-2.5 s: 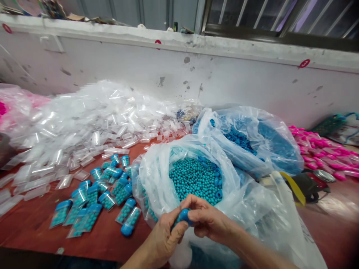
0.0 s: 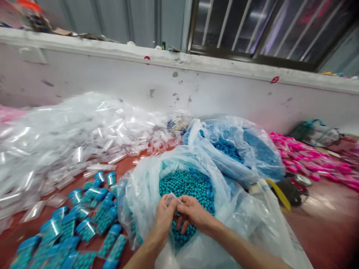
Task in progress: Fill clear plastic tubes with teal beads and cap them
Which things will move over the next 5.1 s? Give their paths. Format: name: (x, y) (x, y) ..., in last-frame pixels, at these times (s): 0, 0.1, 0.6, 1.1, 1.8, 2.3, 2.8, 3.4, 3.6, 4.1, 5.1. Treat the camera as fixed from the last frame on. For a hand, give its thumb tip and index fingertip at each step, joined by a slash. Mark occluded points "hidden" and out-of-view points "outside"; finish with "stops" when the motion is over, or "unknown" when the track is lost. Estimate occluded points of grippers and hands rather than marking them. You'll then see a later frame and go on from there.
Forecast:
clear plastic tube: (173, 200) (174, 199) (175, 197) (178, 198) (178, 202) hidden hidden (177, 206) (176, 204) hidden hidden
clear plastic tube: hidden hidden hidden hidden (184, 200) hidden hidden hidden (175, 201) hidden hidden
left hand: (178, 197)/(176, 198) (179, 199)/(177, 198) (177, 200)/(177, 199) (183, 193)/(180, 190) (177, 210)/(179, 200) (174, 204)/(177, 202) (167, 210)/(171, 196) (172, 208)/(176, 201) (174, 208)/(174, 192) (163, 214)/(162, 201) (182, 202)/(178, 185)
right hand: (175, 208)/(176, 208) (179, 205)/(178, 208) (182, 179)/(180, 178) (185, 182)/(183, 186) (184, 197)/(181, 201) (187, 178)/(184, 181) (183, 185)/(177, 186) (180, 188)/(176, 190) (179, 196)/(172, 200) (176, 177)/(173, 178) (184, 189)/(176, 187)

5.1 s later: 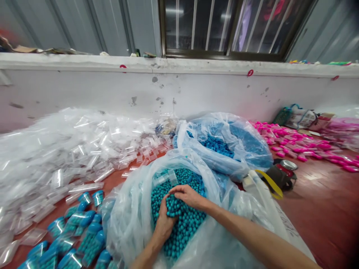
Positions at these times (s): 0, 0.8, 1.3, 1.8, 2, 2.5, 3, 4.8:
clear plastic tube: hidden (172, 212) (169, 209) (169, 213) (171, 214) (169, 221) (167, 220) hidden
left hand: (176, 210)/(170, 193) (172, 217)/(175, 213) (171, 213)/(171, 213) (172, 214)/(173, 213) (174, 213)/(174, 205) (173, 213)/(172, 207) (172, 216)/(168, 201) (148, 218)/(151, 206)
right hand: (176, 196)/(167, 195) (189, 189)/(186, 191) (181, 199)/(174, 195) (179, 206)/(172, 204) (177, 206)/(172, 209) (177, 214)/(176, 222) (165, 237)/(165, 207) (191, 183)/(189, 180)

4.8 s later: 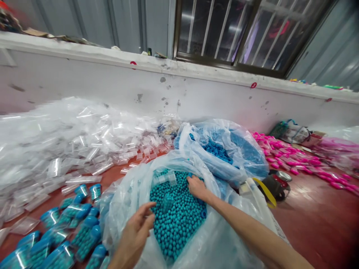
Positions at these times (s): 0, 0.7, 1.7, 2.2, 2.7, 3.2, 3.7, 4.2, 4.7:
clear plastic tube: (168, 202) (166, 199) (168, 201) (164, 201) (167, 205) (166, 214) (168, 210) (169, 218) (138, 231)
blue tube cap: hidden hidden hidden hidden (171, 198) (167, 207) (170, 202) (168, 205) hidden
left hand: (149, 215)/(151, 204) (167, 203)/(164, 194) (169, 206)/(169, 202) (167, 203)/(167, 203) (172, 203)/(170, 200) (172, 206)/(169, 204) (173, 207)/(168, 196) (173, 207)/(172, 204) (102, 217)/(100, 204)

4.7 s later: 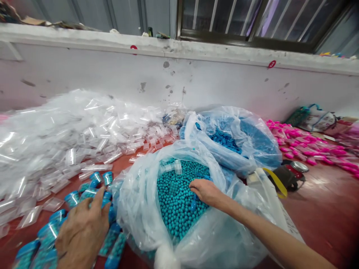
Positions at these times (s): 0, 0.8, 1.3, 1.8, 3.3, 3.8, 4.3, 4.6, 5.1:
clear plastic tube: (148, 213) (89, 233) (89, 233) (89, 233) hidden hidden hidden hidden hidden
clear plastic tube: hidden (172, 188) (174, 187) (176, 192) (175, 203) (140, 215) (89, 234) (89, 234) hidden
blue tube cap: hidden hidden (178, 184) (178, 184) (174, 191) hidden hidden hidden hidden
left hand: (113, 201)/(111, 189) (174, 189)/(173, 185) (175, 188)/(176, 186) (180, 188)/(177, 181) (181, 191)/(179, 192) unknown
right hand: (191, 188)/(189, 191) (192, 201)/(187, 197) (183, 187)/(181, 186) (180, 185)/(178, 186) (169, 218)/(171, 191) (194, 145)/(193, 147) (191, 153)/(190, 156) (189, 149)/(188, 152) (177, 168)/(178, 167)

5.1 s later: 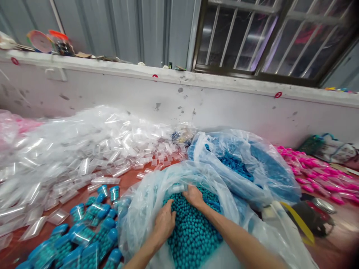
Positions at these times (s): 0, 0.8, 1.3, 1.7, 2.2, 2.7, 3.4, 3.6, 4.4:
clear plastic tube: (185, 188) (197, 237) (197, 237) (197, 237) (197, 237) (198, 234) hidden hidden (185, 224)
clear plastic tube: (177, 188) (183, 204) (183, 209) (185, 214) (193, 212) (193, 212) (184, 209) (188, 222) hidden
clear plastic tube: hidden hidden hidden hidden (187, 195) (187, 195) (187, 195) (187, 195) (189, 215)
clear plastic tube: hidden hidden (170, 207) (175, 208) (171, 192) stops
left hand: (171, 211)/(172, 199) (176, 239)/(177, 222) (178, 206)/(174, 202) (180, 203)/(177, 205) (175, 199)/(170, 191) (177, 221)/(175, 221) (179, 241)/(181, 227) (180, 237)/(181, 221) (180, 237)/(182, 217)
right hand: (186, 190)/(186, 189) (189, 208)/(188, 210) (184, 217)/(183, 214) (185, 220)/(188, 224) (197, 214)/(196, 213) (200, 236)/(197, 233) (185, 213)/(182, 203) (186, 217)/(183, 215) (189, 216)/(184, 218)

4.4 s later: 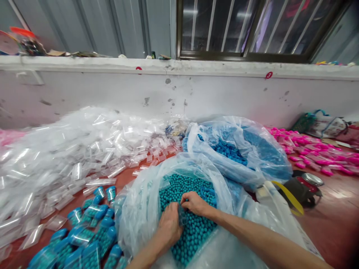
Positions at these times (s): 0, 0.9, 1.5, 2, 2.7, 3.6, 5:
clear plastic tube: (181, 214) (182, 212) (183, 211) (172, 202) (183, 210) hidden hidden
clear plastic tube: (164, 185) (174, 193) (181, 206) hidden hidden hidden hidden
left hand: (178, 226)/(179, 208) (176, 225)/(176, 204) (177, 217)/(175, 194) (170, 210)/(166, 189) (180, 220)/(173, 197) unknown
right hand: (185, 206)/(181, 208) (181, 201)/(179, 204) (185, 205)/(183, 208) (177, 253)/(175, 245) (186, 171)/(185, 172) (183, 199)/(181, 192) (203, 202)/(200, 202)

